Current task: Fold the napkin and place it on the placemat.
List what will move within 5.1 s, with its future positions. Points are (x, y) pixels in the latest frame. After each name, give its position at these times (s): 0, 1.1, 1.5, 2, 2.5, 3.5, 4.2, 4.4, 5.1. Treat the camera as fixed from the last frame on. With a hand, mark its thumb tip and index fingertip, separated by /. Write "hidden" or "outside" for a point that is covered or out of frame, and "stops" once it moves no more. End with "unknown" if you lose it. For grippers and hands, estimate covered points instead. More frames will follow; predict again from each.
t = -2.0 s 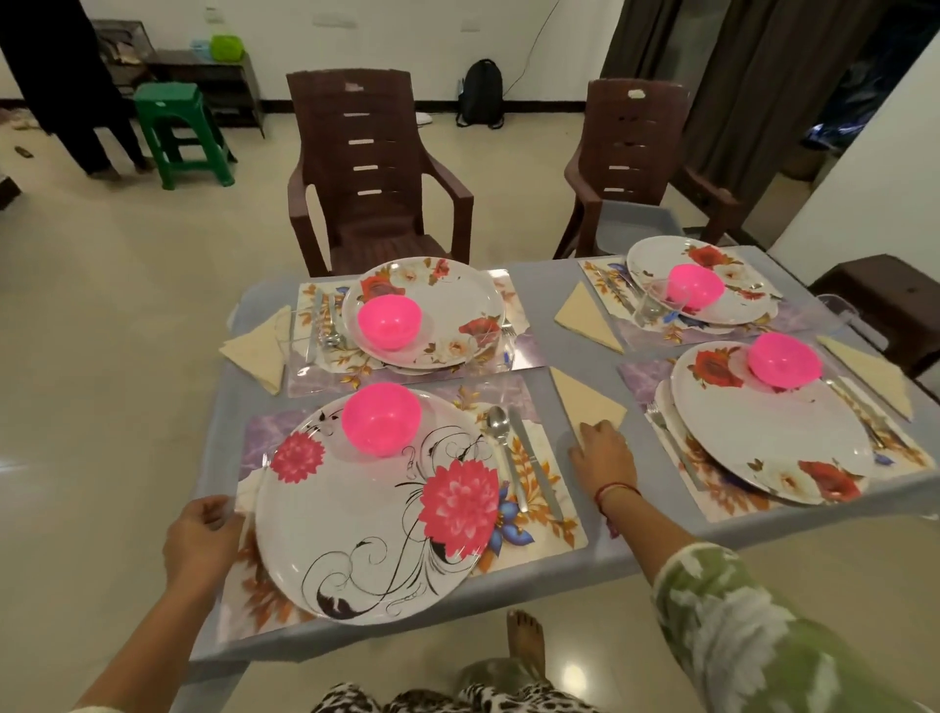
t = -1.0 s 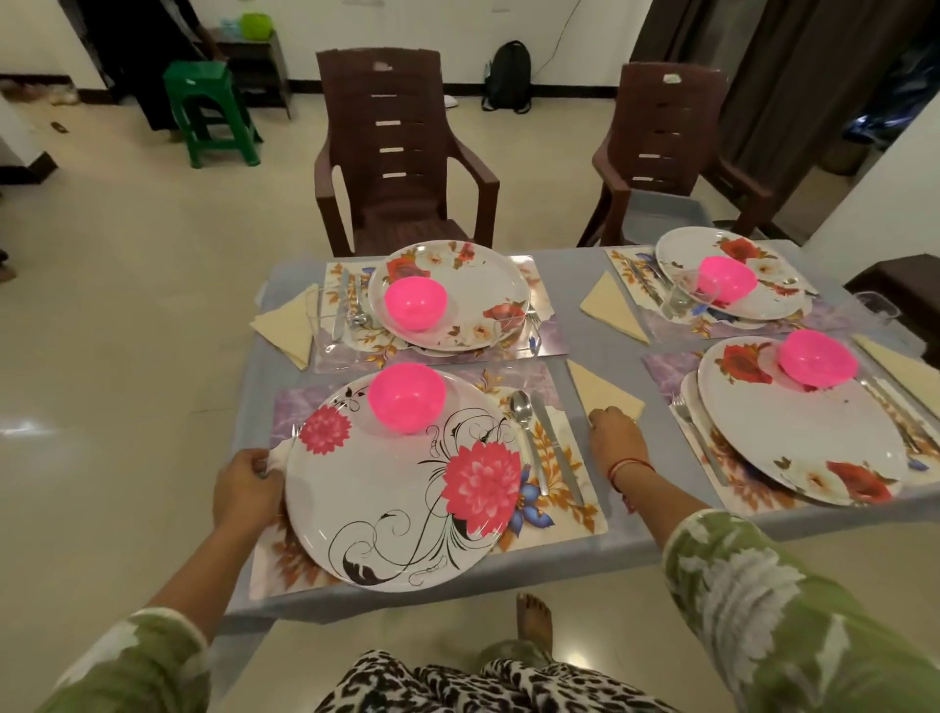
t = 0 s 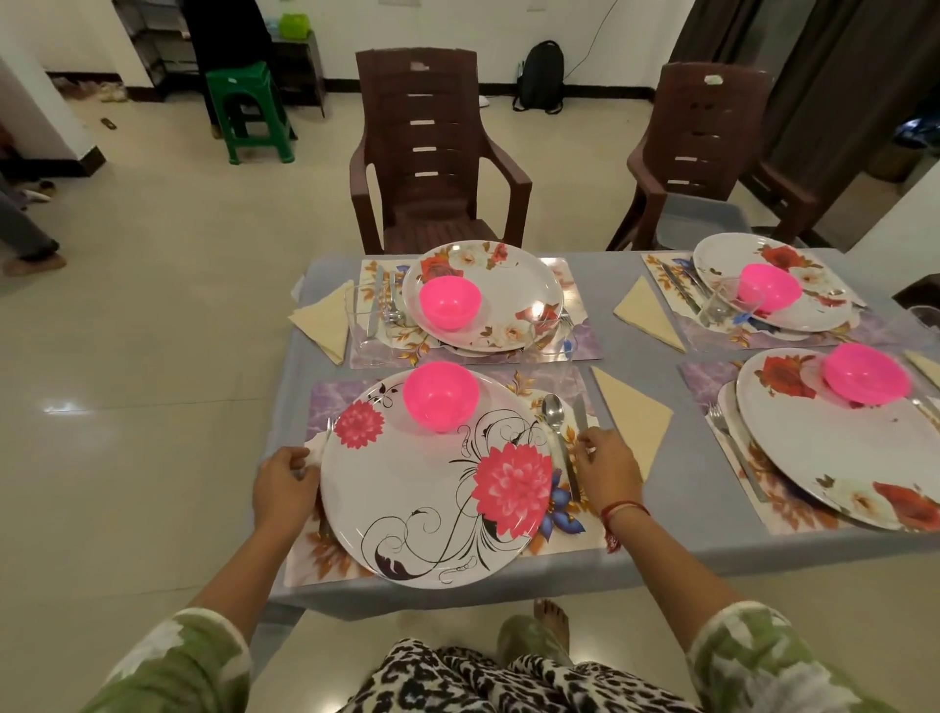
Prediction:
steel fork: (316, 453) (281, 491) (276, 499) (286, 490) (302, 481) (306, 451) (342, 432) (342, 432) hidden
left hand: (311, 467)/(304, 453) (333, 523)/(328, 502) (330, 502)/(325, 514) (315, 506)/(315, 516) (316, 507)/(311, 512) (316, 493)/(301, 489) (357, 461)/(332, 430) (439, 450)/(408, 407) (851, 413)/(850, 386)
right hand: (579, 440)/(580, 441) (542, 491)/(549, 490) (542, 488)/(548, 486) (543, 486)/(549, 484) (549, 488)/(549, 466) (523, 357)/(555, 314) (557, 419)/(606, 371) (630, 470)/(676, 428) outside

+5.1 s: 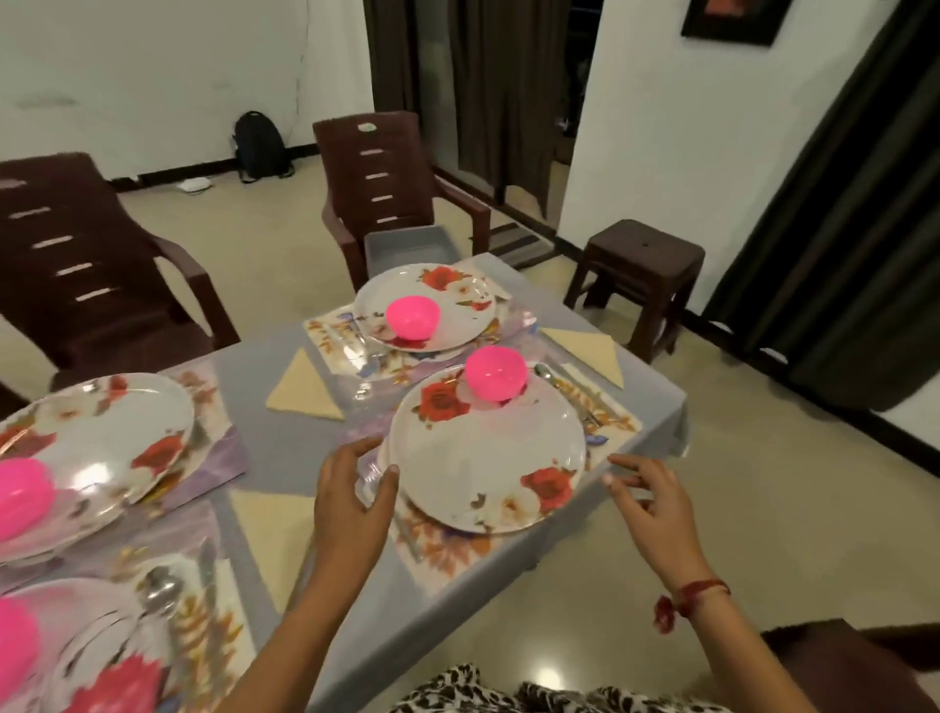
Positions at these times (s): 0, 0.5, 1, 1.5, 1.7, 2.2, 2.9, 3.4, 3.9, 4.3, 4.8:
left hand: (392, 467)/(382, 440) (475, 368)/(469, 346) (601, 306)/(595, 287) (683, 237)/(661, 232) (665, 226)/(641, 223) (576, 202)/(559, 199) (482, 226)/(474, 235) (504, 260)/(507, 276) (516, 284)/(522, 292) (499, 284)/(506, 291) (481, 278)/(485, 282)
right hand: (606, 475)/(606, 460) (626, 376)/(621, 364) (691, 304)/(689, 291) (746, 241)/(738, 232) (713, 221)/(709, 210) (624, 171)/(620, 163) (462, 190)/(456, 186) (410, 230)/(403, 231) (383, 269)/(380, 277) (341, 309)/(341, 315) (350, 322)/(351, 331)

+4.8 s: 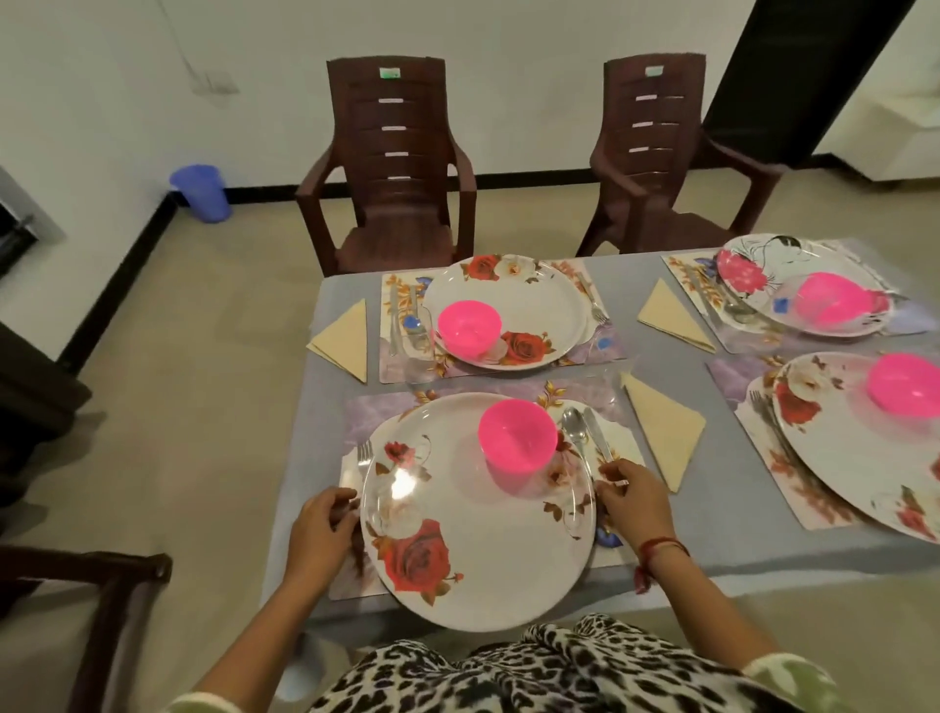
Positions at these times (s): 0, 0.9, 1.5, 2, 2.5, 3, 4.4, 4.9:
steel fork: (364, 469) (363, 473) (354, 470) (348, 472) (347, 475) (348, 474) (344, 492) (344, 492)
clear drinking glass: (602, 390) (602, 390) (602, 390) (602, 390) (602, 390) (602, 390) (602, 390) (583, 357)
left hand: (352, 512)/(356, 496) (370, 501)/(359, 493) (356, 497)/(351, 496) (349, 501)/(345, 498) (348, 502)/(343, 499) (347, 501)/(344, 501) (341, 510)/(328, 499) (335, 523)/(325, 513)
right hand: (600, 484)/(599, 470) (592, 491)/(599, 481) (598, 471)/(595, 472) (596, 492)/(592, 483) (602, 494)/(603, 500) (614, 470)/(612, 475) (586, 376)/(639, 337) (562, 367)/(602, 338)

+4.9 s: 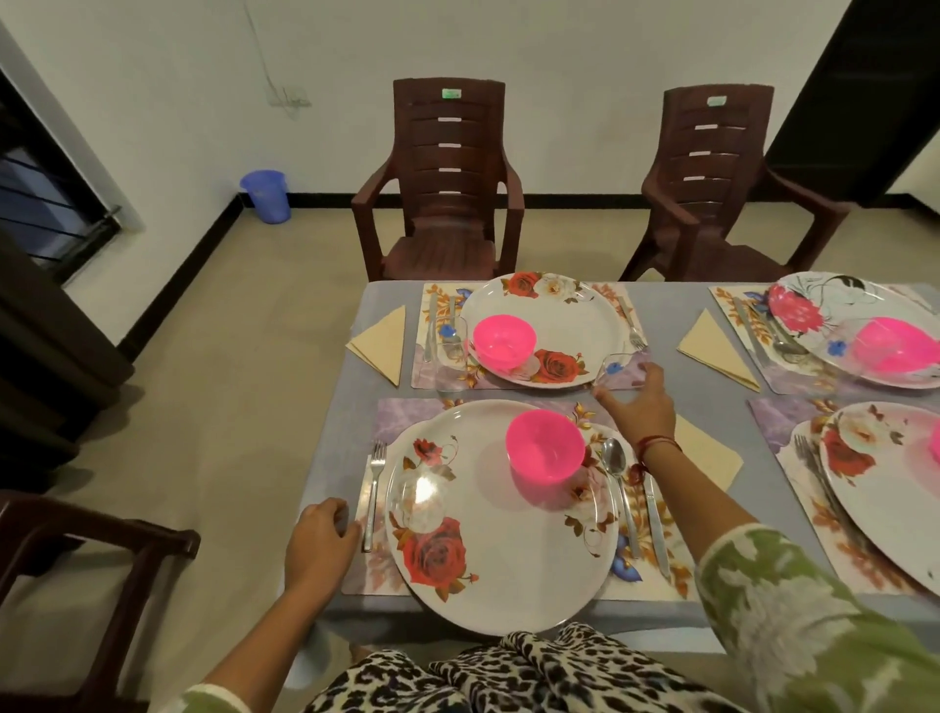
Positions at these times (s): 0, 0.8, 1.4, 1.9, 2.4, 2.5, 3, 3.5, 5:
left hand: (357, 520)/(348, 509) (356, 518)/(359, 509) (340, 514)/(345, 514) (347, 515)/(326, 490) (345, 516)/(324, 493) (344, 515)/(324, 492) (397, 483)/(383, 456) (604, 475)/(596, 429) (824, 500)/(790, 481)
right hand: (596, 390)/(640, 365) (673, 520)/(676, 511) (668, 509)/(662, 498) (683, 473)/(692, 475) (671, 468)/(671, 475) (667, 467)/(670, 465) (683, 478)/(696, 461) (893, 617)/(924, 597) outside

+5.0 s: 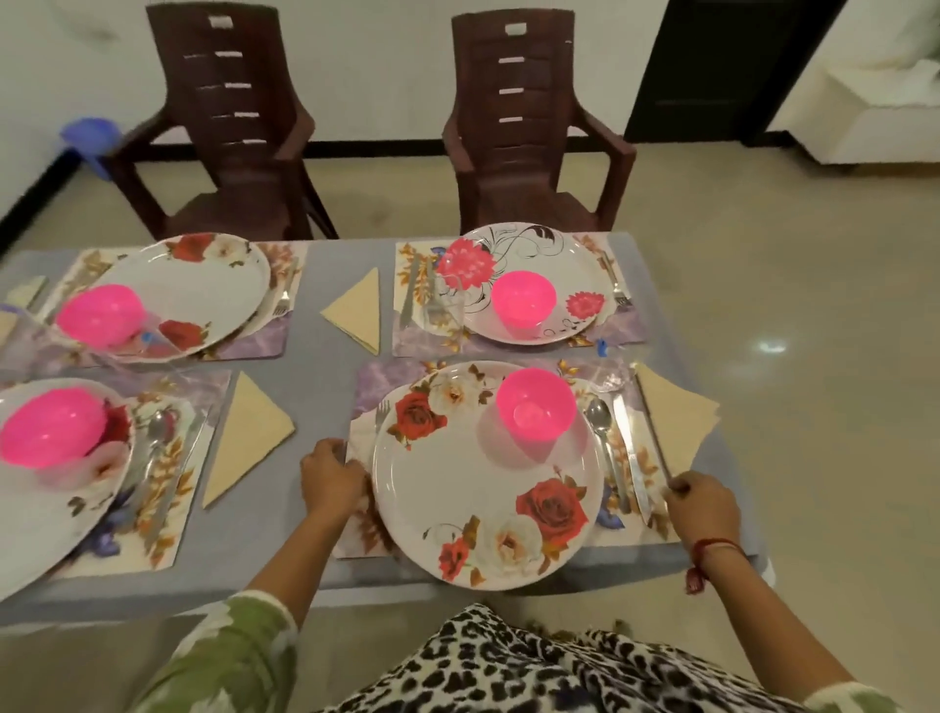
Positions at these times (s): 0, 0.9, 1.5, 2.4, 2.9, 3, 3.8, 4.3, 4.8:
steel fork: (378, 434) (346, 437) (359, 460) (346, 464) stops
left hand: (350, 465)/(338, 447) (343, 422)/(339, 413) (365, 422)/(364, 410) (358, 445)/(351, 438) (357, 449)/(347, 442) (358, 452)/(349, 445) (353, 461)/(346, 450) (350, 451)/(331, 436) (348, 457)/(330, 440)
right hand: (675, 490)/(670, 494) (623, 477)/(631, 462) (608, 471)/(617, 467) (599, 471)/(607, 476) (621, 455)/(626, 448) (617, 455)/(617, 455) (631, 452)/(628, 459) (579, 370)/(637, 316) (604, 347)/(660, 320)

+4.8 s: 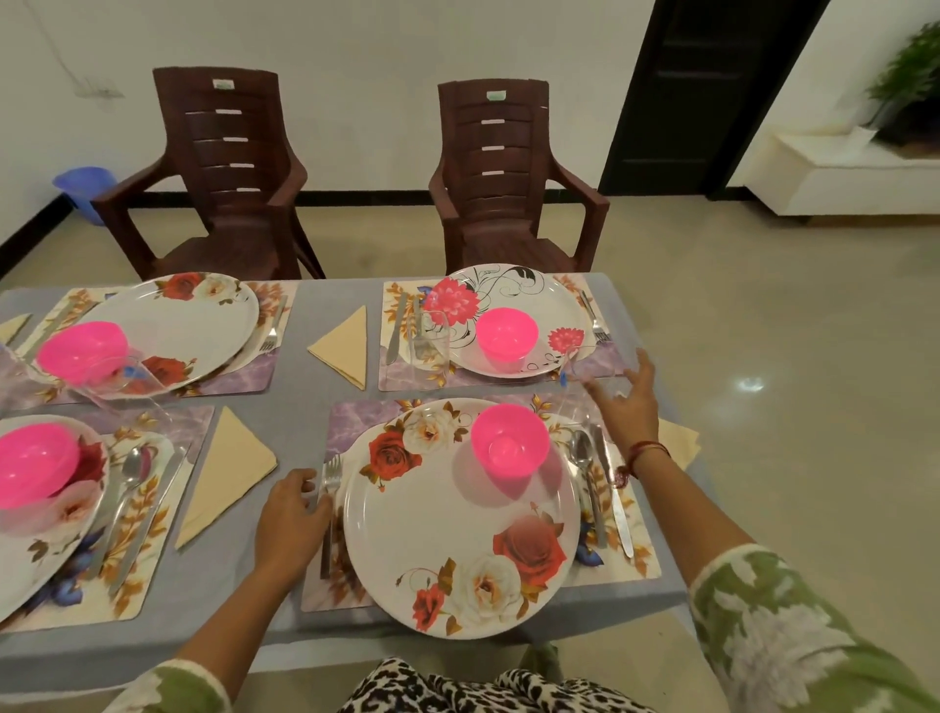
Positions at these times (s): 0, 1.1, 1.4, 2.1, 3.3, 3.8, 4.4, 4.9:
cream folded napkin: (677, 442) (646, 446) (643, 444) (646, 449) (661, 421) (666, 420) (662, 419) (655, 432)
left hand: (331, 492)/(313, 475) (357, 484)/(343, 461) (349, 484)/(336, 461) (387, 472)/(376, 453) (666, 445)/(649, 421) (674, 448)/(652, 429) (662, 454)/(643, 423) (640, 501)/(633, 453)
right hand: (584, 377)/(635, 351) (665, 457)/(680, 432) (657, 456)/(681, 449) (674, 454)/(685, 446) (697, 458)/(675, 419) (706, 453)/(678, 438) (699, 448)/(663, 435) (709, 488)/(677, 463)

